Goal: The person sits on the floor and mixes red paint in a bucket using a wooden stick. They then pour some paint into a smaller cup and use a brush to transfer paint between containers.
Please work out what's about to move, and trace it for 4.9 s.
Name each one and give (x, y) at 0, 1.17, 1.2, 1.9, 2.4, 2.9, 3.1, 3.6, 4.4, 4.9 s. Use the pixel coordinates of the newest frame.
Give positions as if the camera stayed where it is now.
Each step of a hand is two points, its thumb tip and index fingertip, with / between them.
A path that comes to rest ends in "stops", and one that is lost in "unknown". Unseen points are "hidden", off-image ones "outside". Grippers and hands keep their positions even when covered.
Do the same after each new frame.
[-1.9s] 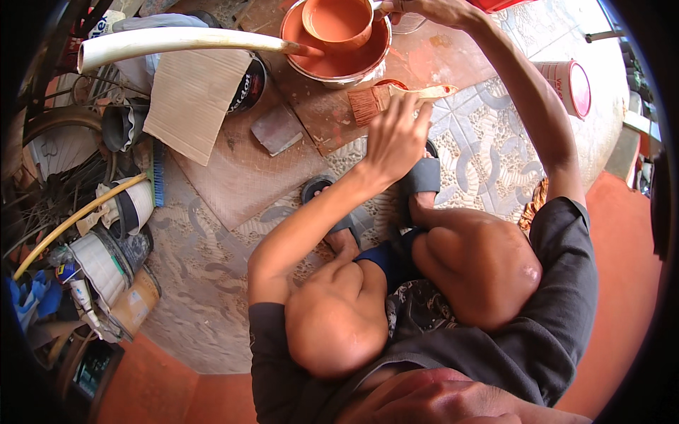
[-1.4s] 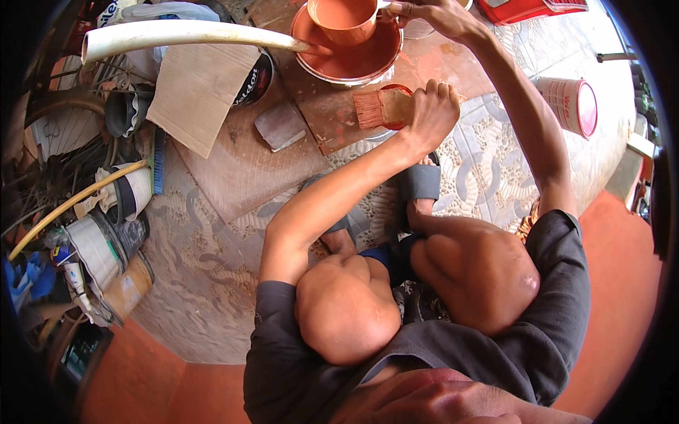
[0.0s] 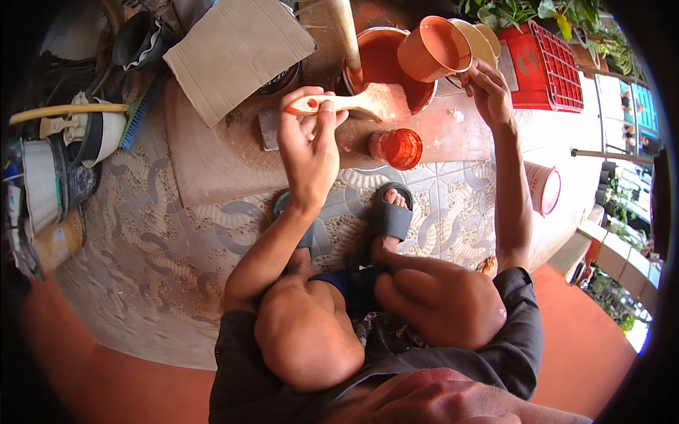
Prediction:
wooden-handled paintbrush: (355, 103) (351, 86) (351, 86) (348, 83) (352, 81) (348, 71) (344, 75) (346, 77) (344, 72) (338, 86)
paint-coated mug with handle: (433, 50) (431, 62) (431, 62) (438, 59) (436, 58) (440, 64) (439, 62) (426, 66) (429, 61) (452, 56)
left hand: (327, 104)/(324, 91) (307, 94)/(310, 90) (306, 93)/(309, 89) (300, 93)/(305, 88) (304, 90)/(309, 85) (291, 84)/(296, 76) (290, 86)/(293, 78) (298, 83)/(297, 75) (288, 84)/(291, 77) (287, 98)/(291, 93)
right hand: (473, 66)/(464, 74) (471, 72)/(464, 81) (471, 71)/(464, 80) (479, 66)/(473, 79) (474, 62)/(465, 72) (470, 64)/(469, 82) (468, 65)/(462, 75) (458, 64)/(461, 83) (458, 62)/(454, 79) (486, 67)/(471, 63)

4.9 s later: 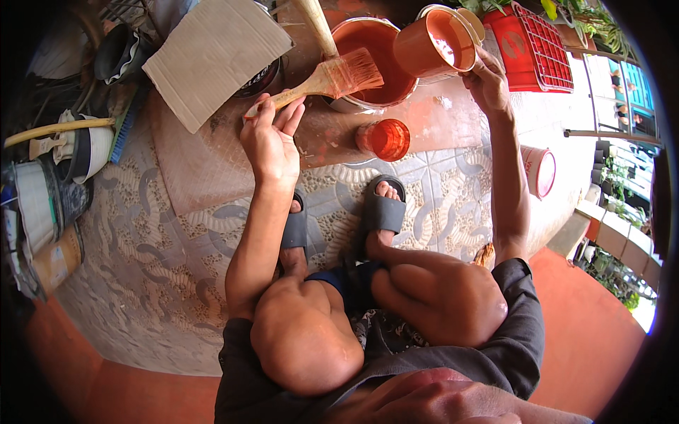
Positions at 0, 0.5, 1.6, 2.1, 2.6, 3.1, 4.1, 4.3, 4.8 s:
wooden-handled paintbrush: (318, 84) (337, 88) (325, 72) (321, 87) (332, 79) (321, 71) (324, 84) stops
paint-coated mug with handle: (435, 43) (426, 42) (404, 33) (421, 43) (431, 66) (421, 68) (462, 109) (453, 130) (428, 135)
left hand: (267, 100)/(271, 94) (288, 100)/(289, 94) (269, 97)/(269, 89) (272, 107)/(274, 102) (283, 88)/(283, 80) (264, 81)/(267, 71) (275, 96)/(277, 91) stops
right hand: (471, 52)/(455, 49) (464, 49)/(451, 58) (435, 48)/(427, 60) (459, 57)/(447, 65) (467, 62)/(462, 78) (451, 63)/(450, 78) (496, 109)/(483, 116) (485, 129)/(479, 139) (456, 132)/(462, 133)

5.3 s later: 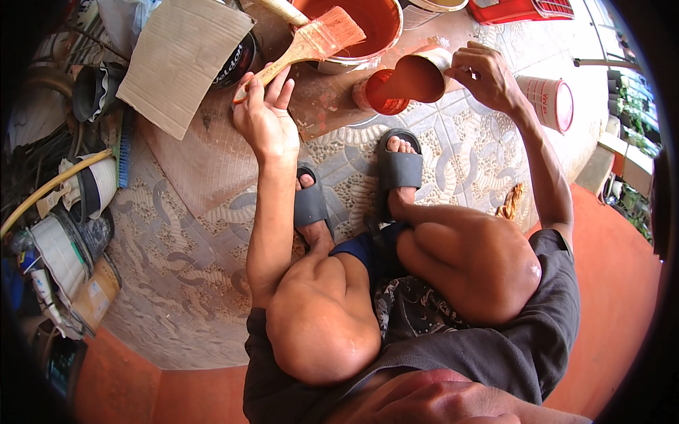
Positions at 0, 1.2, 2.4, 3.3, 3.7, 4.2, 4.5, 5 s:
paint-coated mug with handle: (422, 75) (408, 81) (416, 85) (421, 85) (433, 83) (433, 84) (443, 81) (474, 32)
left hand: (253, 77)/(255, 72) (255, 77)/(258, 72) (252, 75)/(255, 71) (257, 77)/(257, 71) (255, 78)/(253, 72) (254, 77)/(252, 68) (252, 76)/(253, 63) (252, 70)/(265, 57)
right hand: (452, 70)/(455, 68) (409, 106)/(411, 104) (417, 100)/(423, 99) (426, 101)/(447, 101) (441, 96)/(462, 96) (459, 84)/(472, 79) (473, 77)/(482, 77) (516, 28)/(492, 21)

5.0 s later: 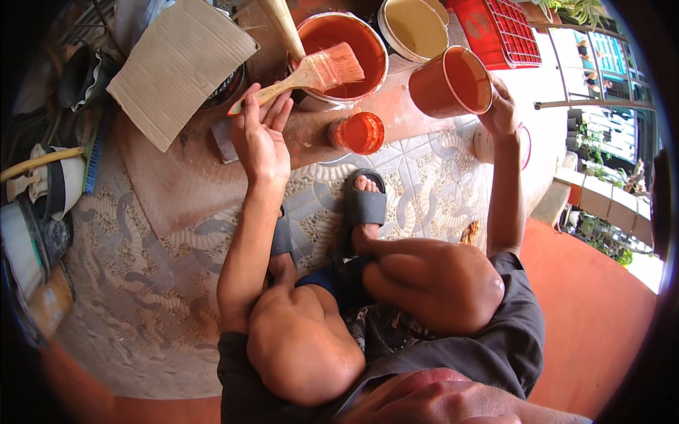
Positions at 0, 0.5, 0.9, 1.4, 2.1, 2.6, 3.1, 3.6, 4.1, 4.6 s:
wooden-handled paintbrush: (302, 78) (305, 53) (303, 59) (303, 62) (301, 61) (291, 57) (296, 65) (315, 55) (314, 56) (296, 58)
paint-coated mug with handle: (450, 84) (399, 26) (405, 32) (417, 33) (408, 41) (403, 42) (442, 33) (439, 25) (434, 28) (434, 52)
left hand: (247, 94)/(259, 83) (259, 65)/(269, 62) (250, 72)/(261, 68) (252, 74)/(262, 66) (250, 67)/(258, 60) (239, 62)/(252, 56) (239, 73)/(252, 68) (261, 59)/(273, 56) (263, 61)/(273, 58) (244, 57)/(252, 51)
right hand: (488, 81)/(468, 74) (449, 32)/(423, 18) (443, 31)/(421, 19) (451, 38)/(432, 22) (441, 35)/(418, 20) (430, 34)/(407, 23) (450, 31)/(431, 10) (425, 34)/(421, 12) (413, 36)/(418, 9) (439, 47)/(437, 27)

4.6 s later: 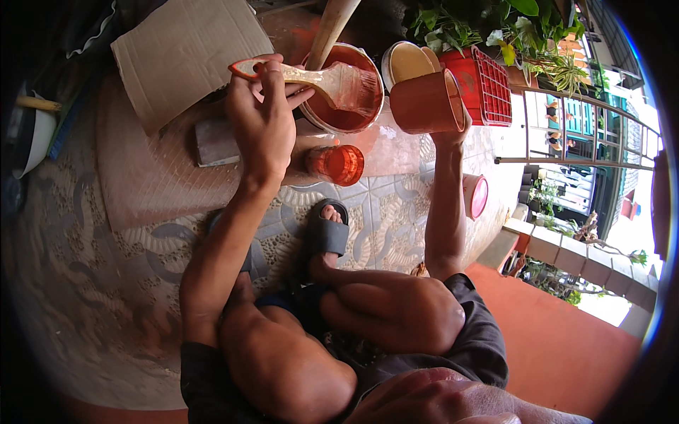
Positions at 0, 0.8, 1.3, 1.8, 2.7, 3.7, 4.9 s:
wooden-handled paintbrush: (318, 79) (329, 81) (316, 86) (307, 82) (327, 93) (317, 92) (333, 93)
paint-coated mug with handle: (426, 103) (409, 131) (406, 129) (420, 108) (407, 76) (394, 60) (407, 72)
left hand: (273, 62)/(277, 59) (276, 43)/(290, 44) (260, 59)/(273, 61) (240, 62)/(252, 66) (288, 81)/(283, 105) (275, 87)/(281, 105) (291, 83)/(295, 101)
right hand: (433, 99)/(435, 81) (435, 107)/(417, 108) (437, 105)/(419, 109) (436, 107)/(432, 86) (435, 90)/(419, 98) (417, 86)/(400, 99) (425, 99)/(406, 110)

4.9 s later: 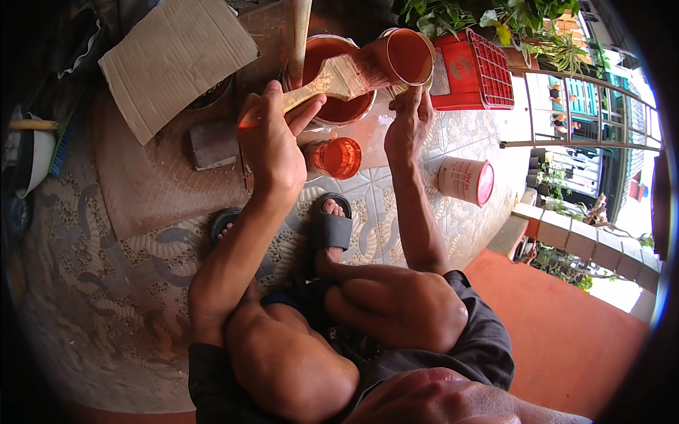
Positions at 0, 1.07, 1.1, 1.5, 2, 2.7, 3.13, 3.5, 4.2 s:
wooden-handled paintbrush: (318, 87) (301, 91) (304, 91) (310, 94) (303, 93) (293, 121) (289, 124) (290, 122) (292, 119)
paint-coated mug with handle: (398, 59) (421, 91) (424, 94) (414, 120) (404, 120) (443, 2) (336, 20) (337, 27) (337, 27)
left hand: (275, 82)/(281, 99) (253, 81)/(260, 103) (253, 80)/(259, 102) (274, 70)/(272, 92) (252, 64)/(246, 93) (239, 102)/(246, 119) (235, 106)/(243, 121) (238, 104)/(244, 120) (237, 102)/(253, 109)
right hand: (419, 86)/(400, 99) (437, 98)/(436, 91) (435, 101)/(441, 91) (447, 99)/(426, 100) (426, 94)/(426, 105) (386, 8)/(376, 10) (334, 30)/(324, 25) (325, 35)/(317, 30) outside

